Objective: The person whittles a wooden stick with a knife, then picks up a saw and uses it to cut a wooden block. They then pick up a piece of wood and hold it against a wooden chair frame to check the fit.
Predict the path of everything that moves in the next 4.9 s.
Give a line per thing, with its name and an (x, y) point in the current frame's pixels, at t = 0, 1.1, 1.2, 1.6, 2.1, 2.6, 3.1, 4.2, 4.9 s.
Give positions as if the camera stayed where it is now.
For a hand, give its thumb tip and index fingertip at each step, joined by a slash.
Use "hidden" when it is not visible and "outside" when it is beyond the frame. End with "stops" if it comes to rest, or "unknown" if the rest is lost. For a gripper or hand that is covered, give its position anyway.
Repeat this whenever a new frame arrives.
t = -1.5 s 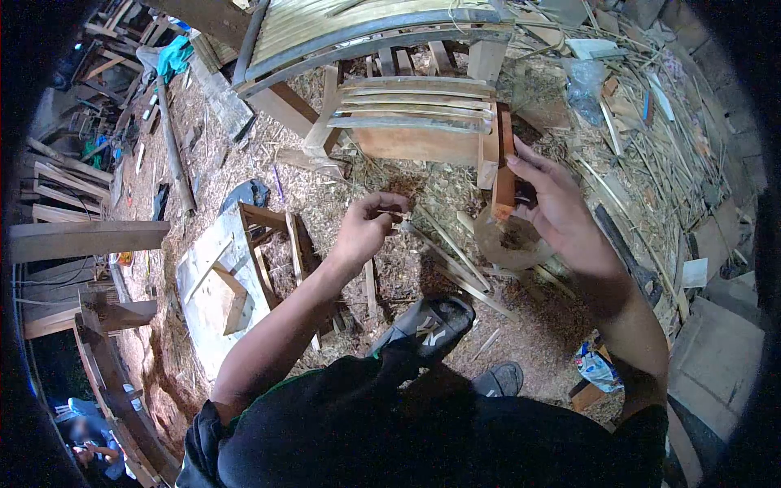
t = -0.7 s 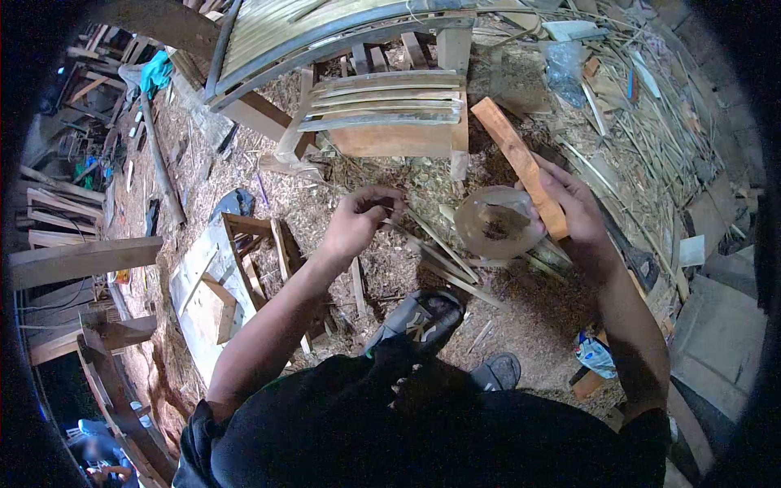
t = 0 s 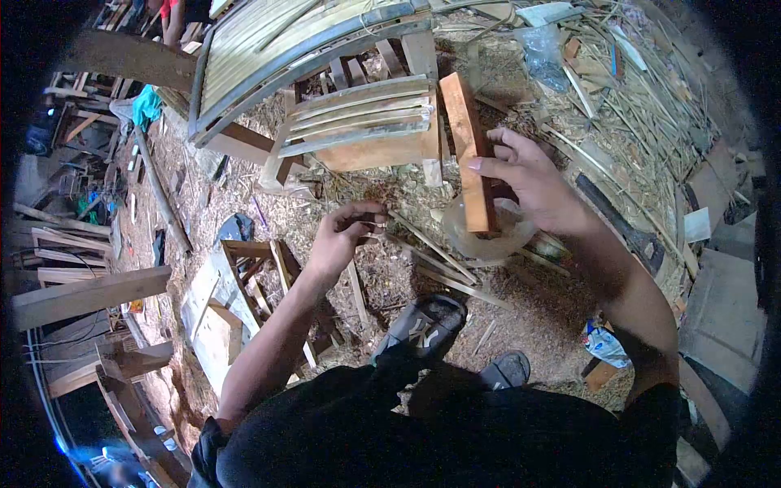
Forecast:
curved reddish-brown wooden piece: (467, 151) (462, 206) (461, 207) (453, 206) (454, 207) (463, 200) (392, 166) (258, 163) (270, 149)
left hand: (365, 223)/(377, 205) (403, 252)/(404, 234) (403, 249)/(402, 230) (394, 241)/(394, 229) (393, 237)/(394, 227) (402, 244)/(403, 225) (322, 231)/(331, 222) (222, 209)/(234, 204) (236, 184)/(249, 183)
right hand: (474, 162)/(470, 139) (464, 201)/(461, 199) (464, 202)/(460, 200) (479, 185)/(469, 194) (500, 168)/(483, 183) (524, 151)/(494, 161) (532, 113)/(485, 127) (531, 112)/(500, 122) (536, 114)/(506, 124)

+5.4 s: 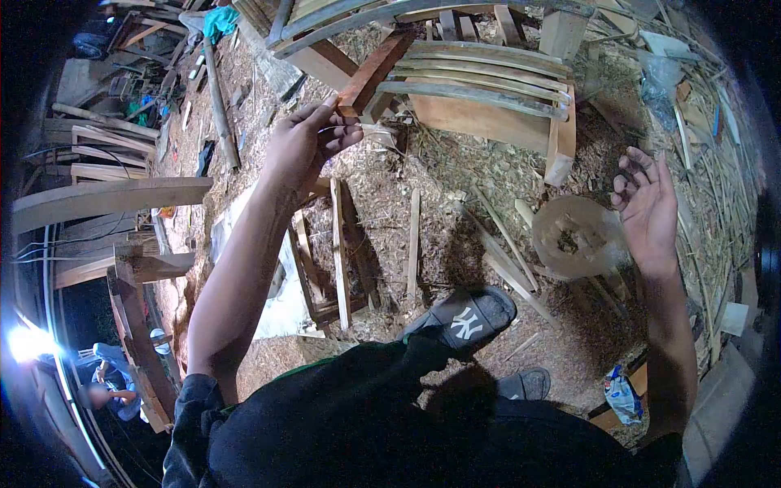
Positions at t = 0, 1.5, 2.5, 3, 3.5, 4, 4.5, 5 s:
curved reddish-brown wooden piece: (372, 73) (357, 92) stops
left hand: (330, 95)/(342, 107) (336, 130)/(315, 111) (342, 116)/(332, 98) (361, 128)/(333, 96) (363, 131)/(333, 92) (366, 129)/(332, 87) (365, 123)/(332, 94) (307, 114)/(339, 111)

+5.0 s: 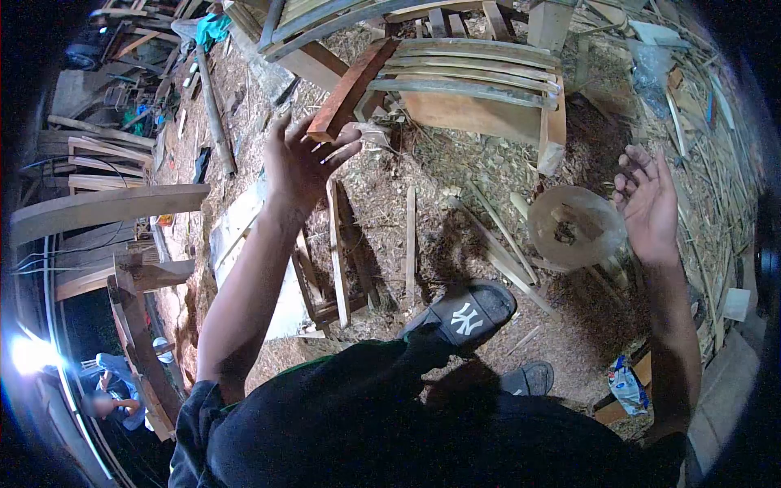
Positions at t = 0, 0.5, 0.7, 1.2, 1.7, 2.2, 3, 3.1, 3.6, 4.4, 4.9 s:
small metal nail: hidden hidden hidden hidden hidden hidden hidden hidden (374, 148) (354, 131) hidden
left hand: (299, 115)/(331, 111) (332, 91)/(349, 103) (327, 92)/(347, 100) (324, 90)/(344, 95) (305, 93)/(330, 111) (202, 143)/(210, 136) (281, 115)/(287, 95) (298, 110)/(303, 85) (344, 101)/(357, 67) (356, 92)/(365, 63) (357, 94)/(364, 62)
right hand: (660, 148)/(628, 146) (657, 150)/(624, 148) (650, 155)/(617, 155) (576, 227)/(577, 222) (560, 211)/(558, 209) (566, 202)/(556, 201) (529, 190)/(530, 193) (481, 176)/(481, 179) (386, 142)/(382, 140) (357, 135)/(352, 133) (344, 130)/(340, 132)

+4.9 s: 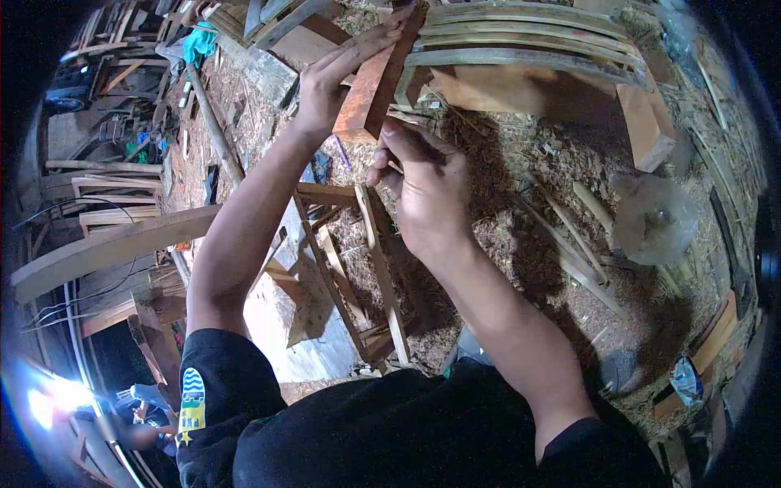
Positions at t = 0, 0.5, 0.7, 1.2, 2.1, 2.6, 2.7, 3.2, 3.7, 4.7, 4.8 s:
curved reddish-brown wooden piece: (377, 76) (378, 78) (379, 79) (378, 76) (378, 87) (380, 88) (376, 85) (381, 87) (380, 77) (372, 67) (384, 60)
small metal nail: hidden hidden hidden hidden hidden (394, 124) (396, 125) (410, 132) hidden hidden hidden
left hand: (386, 75)/(392, 32) (385, 80)/(392, 34) (386, 80)/(392, 36) (381, 79)/(387, 36) (385, 79)/(390, 38) (386, 83)/(391, 40) (385, 83)/(388, 40) (387, 81)/(393, 40) (384, 81)/(392, 36) (369, 68)/(375, 17) (372, 64)/(368, 11)
right hand: (384, 124)/(377, 127) (421, 114)/(404, 113) (432, 125)/(414, 120) (387, 121)/(377, 128) (391, 132)/(381, 136) (405, 130)/(393, 128) (431, 124)/(413, 121) (426, 144)/(413, 149) (473, 160)/(473, 156) (400, 119)/(352, 81) (415, 97)/(386, 44)

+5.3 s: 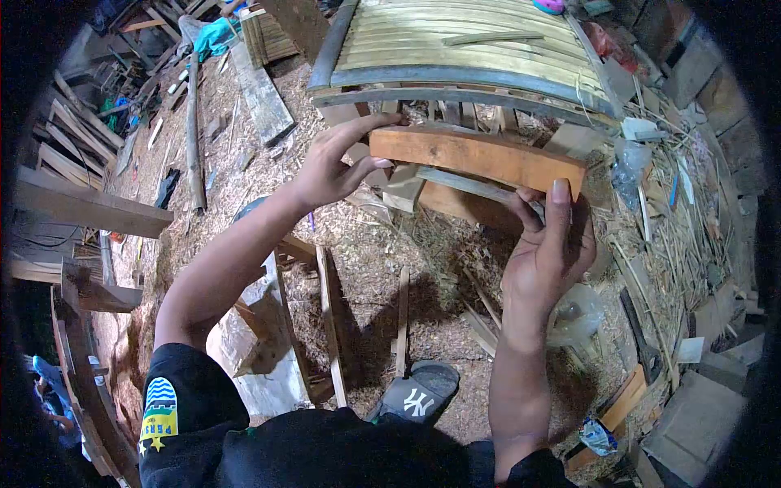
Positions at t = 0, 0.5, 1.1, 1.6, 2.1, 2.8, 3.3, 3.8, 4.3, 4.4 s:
curved reddish-brown wooden piece: (478, 156) (461, 162) (449, 165) (453, 168) (453, 170) (443, 159) (632, 175) (629, 266) (615, 265) (617, 264)
small slatted wooden chair frame: (482, 187) (482, 187) (482, 187) (482, 187) (482, 187) (482, 187) (482, 187) (495, 182) (499, 179) (502, 177)
left hand: (387, 159)/(391, 114) (371, 163)/(375, 124) (365, 162)/(368, 120) (368, 162)/(373, 124) (366, 165)/(374, 125) (372, 153)/(379, 113) (375, 137)/(392, 114) (417, 188)/(420, 126) (426, 178)/(425, 116) (429, 175)/(427, 117)
right hand: (562, 183)/(554, 175) (553, 188)/(541, 176) (539, 194)/(532, 178) (544, 191)/(550, 167) (541, 194)/(547, 172) (510, 179)/(516, 173) (653, 245)/(633, 225) (608, 262)/(590, 256) (590, 259)/(574, 263) (589, 264)/(575, 265)

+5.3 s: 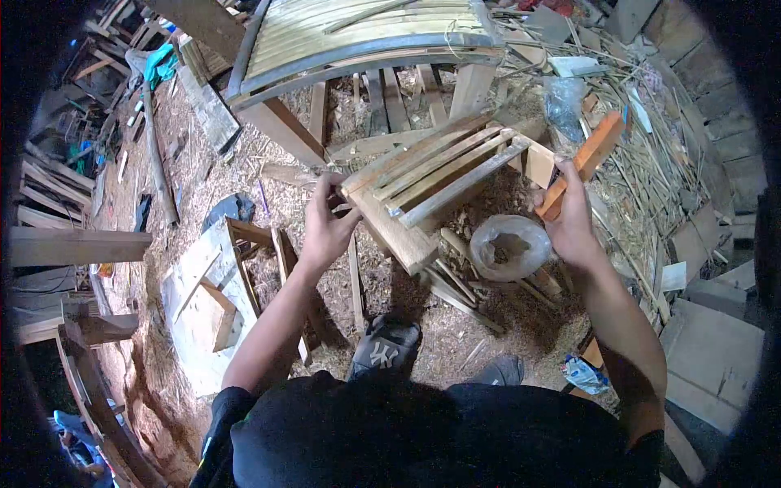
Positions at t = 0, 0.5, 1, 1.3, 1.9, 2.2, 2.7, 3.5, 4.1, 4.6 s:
curved reddish-brown wooden piece: (582, 165) (551, 139) (537, 108) (540, 114) (496, 257) (475, 254) (464, 252) (448, 243) stops
small slatted wooden chair frame: (442, 177) (418, 187) (409, 170) (407, 164) (430, 169) (434, 168) (435, 167) (431, 163) stops
left hand: (365, 200)/(349, 177) (357, 233)/(331, 216) (355, 229)/(324, 219) (363, 225)/(330, 214) (394, 233)/(361, 207) (401, 232)/(366, 208) (403, 235)/(370, 212) (404, 233)/(367, 210) (398, 230)/(363, 206) (398, 232)/(362, 205)
right hand: (559, 155)/(544, 165) (529, 129)/(523, 140) (514, 102)/(510, 115) (523, 102)/(514, 116) (524, 295)/(530, 237) (514, 285)/(512, 237) (508, 275)/(503, 237) (498, 263)/(492, 223) (521, 249)/(518, 217) (519, 250)/(510, 230)

